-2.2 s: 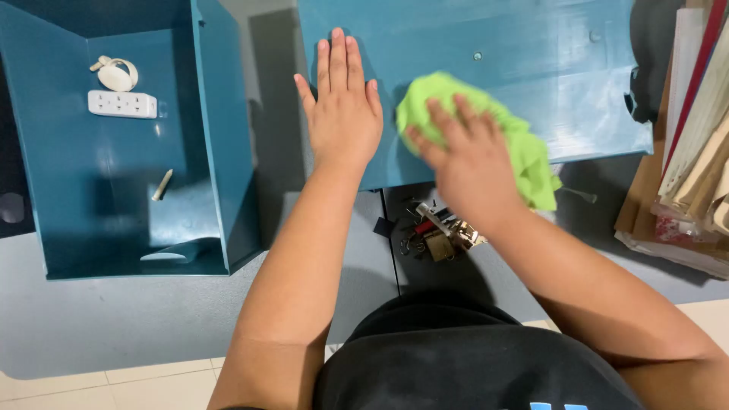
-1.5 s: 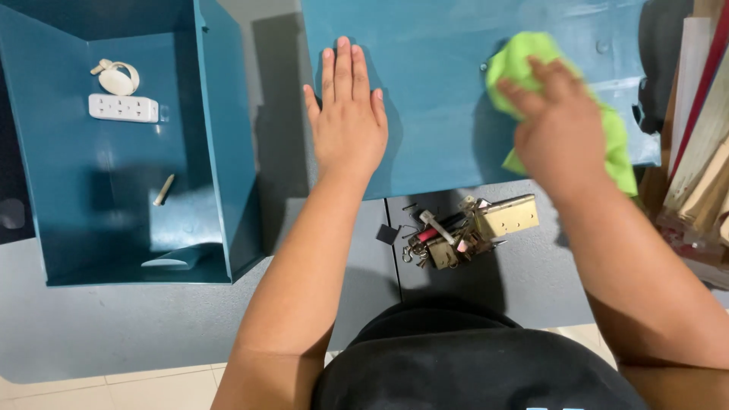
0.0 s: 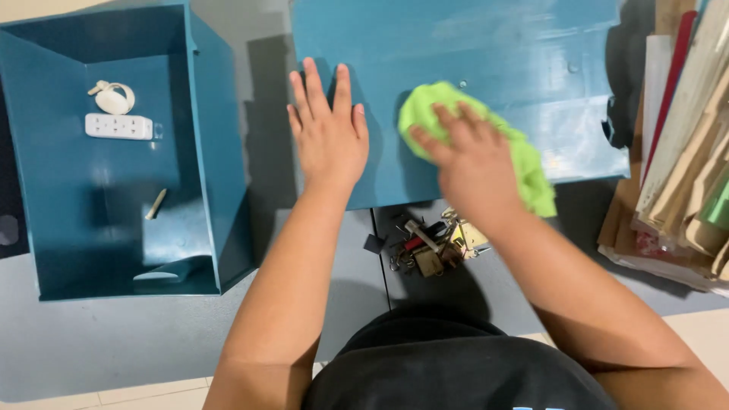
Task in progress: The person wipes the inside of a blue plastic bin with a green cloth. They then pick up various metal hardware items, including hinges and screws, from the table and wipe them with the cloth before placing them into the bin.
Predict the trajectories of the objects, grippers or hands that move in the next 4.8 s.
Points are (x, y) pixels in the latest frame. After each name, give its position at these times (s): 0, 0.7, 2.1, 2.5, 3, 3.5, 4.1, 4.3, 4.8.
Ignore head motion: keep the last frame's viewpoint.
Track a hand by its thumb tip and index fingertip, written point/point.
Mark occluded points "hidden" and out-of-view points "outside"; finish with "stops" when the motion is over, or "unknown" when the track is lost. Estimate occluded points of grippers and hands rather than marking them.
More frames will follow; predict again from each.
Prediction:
green cloth: (473, 137) (653, 104) (682, 61) (668, 10) outside (714, 12) (612, 36) (672, 31) (685, 33)
blue plastic bin with a broken hole: (461, 91) (472, 76) (488, 57) (547, 31) (553, 5) (562, 20) (544, 42) (550, 44) (543, 42)
left hand: (357, 109)/(339, 67) (257, 100)/(284, 67) (448, 93)/(408, 14) (444, 109)/(417, 47) (478, 102)/outside (460, 111)/(408, 14) (459, 122)/(415, 36) (465, 126)/(423, 36) (466, 149)/(413, 35)
right hand: (451, 166)/(415, 126) (688, 70)/outside (644, 96)/(675, 1) (556, 63)/outside (523, 37)/outside outside (513, 56)/outside (548, 46)/outside (607, 18)/outside

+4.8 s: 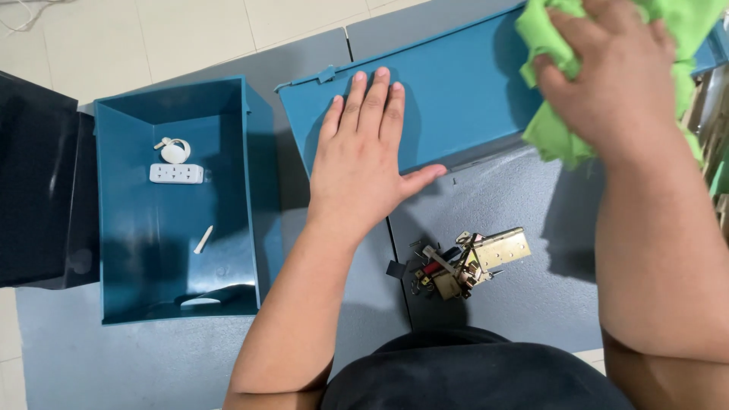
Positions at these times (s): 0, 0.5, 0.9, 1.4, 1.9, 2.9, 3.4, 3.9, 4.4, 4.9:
green cloth: (604, 74) (525, 86) (672, 119) (662, 147) (640, 132) (644, 200) (464, 159) (424, 145) (394, 119) (470, 115)
blue plastic bin with a broken hole: (490, 85) (505, 86) (507, 105) (485, 126) (486, 131) (454, 143) (470, 121) (455, 126) (468, 117) (472, 126)
left hand: (442, 168)/(395, 85) (439, 172)/(400, 88) (456, 196)/(418, 114) (400, 219)/(377, 125) (413, 216)/(387, 125) (323, 208)/(325, 193) (355, 172)/(344, 146) (353, 167)/(347, 134) (352, 174)/(355, 136) (353, 171)/(342, 125)
right hand: (543, 67)/(555, 18) (466, 118)/(468, 66) (692, 69)/(725, 22) (690, 87)/(697, 63) (649, 122)/(675, 66) (664, 160)/(658, 142) (456, 187)/(452, 139) (430, 166)/(402, 140) (371, 137)/(350, 109) (471, 131)/(472, 87)

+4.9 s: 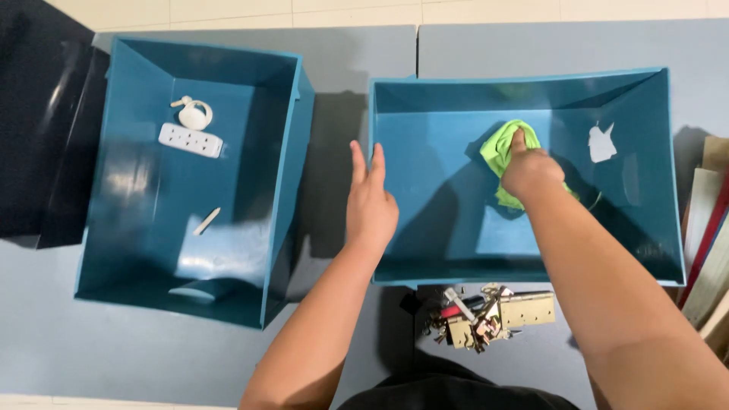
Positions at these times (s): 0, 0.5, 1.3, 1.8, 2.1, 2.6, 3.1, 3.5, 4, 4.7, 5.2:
green cloth: (509, 157) (408, 251) (502, 203) (512, 159) (444, 184) (550, 210) (499, 293) (554, 266) (479, 251) (477, 235) (464, 247)
blue plastic bin with a broken hole: (524, 182) (531, 199) (492, 191) (484, 191) (495, 184) (510, 200) (493, 201) (493, 186) (437, 160) (422, 161) (428, 177)
left hand: (377, 196)/(377, 145) (383, 195)/(377, 153) (440, 231)/(412, 186) (393, 247)/(402, 188) (422, 236)/(409, 181) (456, 237)/(443, 186) (350, 208)/(344, 201) (373, 246)/(367, 226) (379, 249)/(350, 226) (405, 259)/(362, 245) (339, 225)/(309, 207)
right hand: (507, 174)/(517, 128) (443, 262)/(395, 235) (505, 222)/(497, 175) (509, 182)/(518, 134) (469, 196)/(458, 153) (557, 229)/(567, 167) (500, 306)/(529, 250) (550, 281)/(593, 231) (482, 262)/(505, 216) (477, 246)/(501, 199) (475, 263)/(486, 211)

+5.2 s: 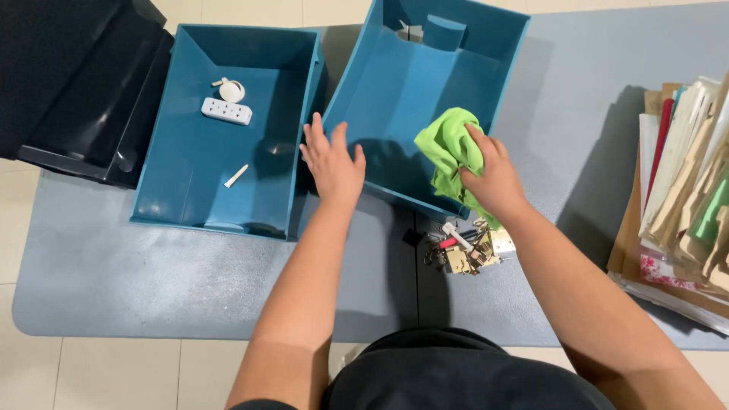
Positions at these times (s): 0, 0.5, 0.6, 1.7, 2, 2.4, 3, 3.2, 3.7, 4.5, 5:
green cloth: (453, 157) (481, 139) (481, 139) (466, 139) (500, 138) (536, 177) (513, 162) (498, 170) (495, 213) (555, 233) (574, 240)
blue plastic bin with a broken hole: (424, 102) (427, 102) (427, 100) (405, 107) (410, 111) stops
large brass hinge: (501, 241) (501, 241) (501, 241) (501, 241) (501, 241) (501, 241) (501, 241) (501, 241) (501, 241) (512, 239) (529, 229)
pile of small metal hardware: (461, 247) (461, 247) (461, 247) (461, 247) (461, 247) (461, 247) (498, 242) (486, 239) (487, 249) (496, 249) (520, 245)
left hand: (352, 145)/(330, 123) (357, 154)/(340, 122) (354, 158)/(341, 121) (342, 158)/(328, 127) (394, 161)/(384, 130) (531, 243)/(543, 217) (477, 250)/(475, 234) (450, 244)/(424, 224) (465, 249)/(455, 221) (491, 246)/(489, 210) (526, 241)/(515, 220)
right hand: (463, 171)/(469, 123) (495, 160)/(502, 112) (495, 159)/(500, 111) (480, 150)/(486, 115) (507, 140)/(516, 110) (553, 198)/(557, 161) (523, 186)/(499, 145) (510, 186)/(483, 162) (510, 218)/(485, 207) (566, 230)/(575, 208) (580, 237)/(588, 213)

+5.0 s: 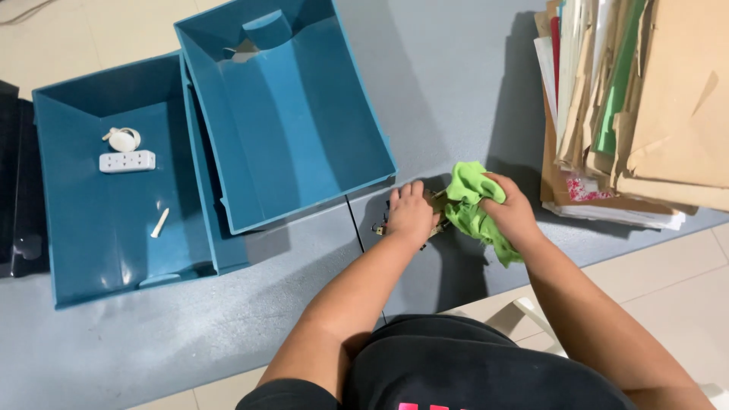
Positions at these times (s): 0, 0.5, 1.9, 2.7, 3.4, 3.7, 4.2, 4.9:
green cloth: (476, 205) (442, 181) (490, 134) (426, 174) (327, 199) (296, 195) (325, 189) (331, 167)
blue plastic bin with a broken hole: (287, 112) (287, 112) (441, 49) (432, 53) stops
blue plastic bin with a handle slot: (128, 180) (128, 180) (128, 180) (128, 180) (95, 176) (161, 180) (231, 191) (233, 168)
large brass hinge: (439, 205) hidden (417, 215) stops
pile of small metal hardware: (434, 223) (425, 224) (383, 246) stops
small white stick: (160, 222) (160, 222) (160, 222) (160, 222) (160, 222) (160, 222) (160, 222) (208, 162)
white power strip: (128, 162) (128, 162) (128, 162) (128, 162) (128, 162) (128, 162) (128, 162) (212, 146)
left hand: (437, 217)/(424, 200) (422, 194)/(418, 177) (425, 156)/(425, 152) (348, 203)/(356, 188) (215, 200)/(173, 179) (275, 205)/(247, 172) (350, 226)/(345, 206) (261, 178)/(247, 165)
right hand: (480, 201)/(482, 177) (454, 191)/(452, 146) (501, 133)/(508, 101) (443, 179)/(426, 152) (346, 194)/(317, 172) (317, 194)/(296, 166) (352, 204)/(332, 170) (352, 188)/(324, 161)

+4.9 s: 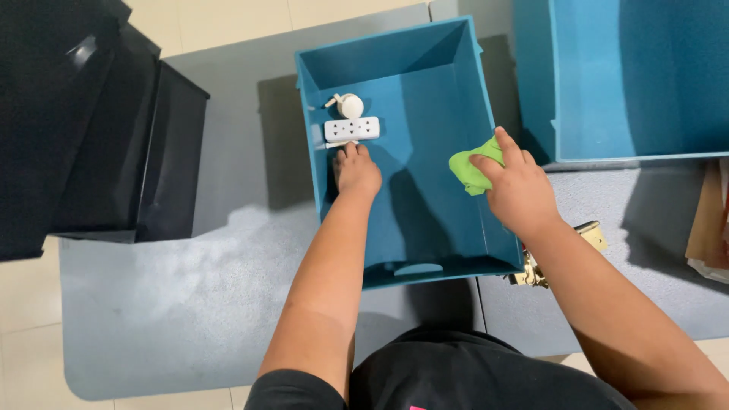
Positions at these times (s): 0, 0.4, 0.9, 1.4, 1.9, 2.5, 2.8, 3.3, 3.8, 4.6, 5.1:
green cloth: (475, 166) (481, 162) (498, 168) (580, 190) (612, 199) (618, 199) (614, 204) (586, 171) (490, 184) (460, 189) (446, 189)
blue plastic bin with a handle slot: (404, 154) (410, 153) (416, 159) (434, 143) stops
large brass hinge: (590, 238) (590, 238) (590, 238) (566, 218) (558, 208) (553, 196) (564, 173) (545, 179) (492, 146) (408, 184) (411, 185)
pile of small metal hardware: (529, 273) (529, 273) (529, 273) (536, 220) (504, 212) (526, 205) (528, 194) (584, 238) stops
small white stick: (341, 143) (356, 122) stops
white power strip: (352, 129) (369, 108) stops
left hand: (372, 166)/(360, 151) (390, 160)/(370, 139) (488, 252)/(482, 227) (537, 236)/(535, 233) (530, 226)/(522, 206) (541, 210)/(527, 196) (550, 199)/(543, 177) (526, 164)/(546, 162) (458, 187)/(468, 159) (415, 200)/(404, 183) (416, 199)/(413, 179)
right hand: (493, 191)/(471, 159) (497, 187)/(477, 153) (517, 184)/(506, 147) (602, 204)/(597, 165) (626, 205)/(626, 170) (633, 201)/(640, 168) (628, 205)/(640, 175) (591, 197)/(600, 155) (505, 198)/(500, 159) (482, 206)/(458, 177) (469, 209)/(438, 181)

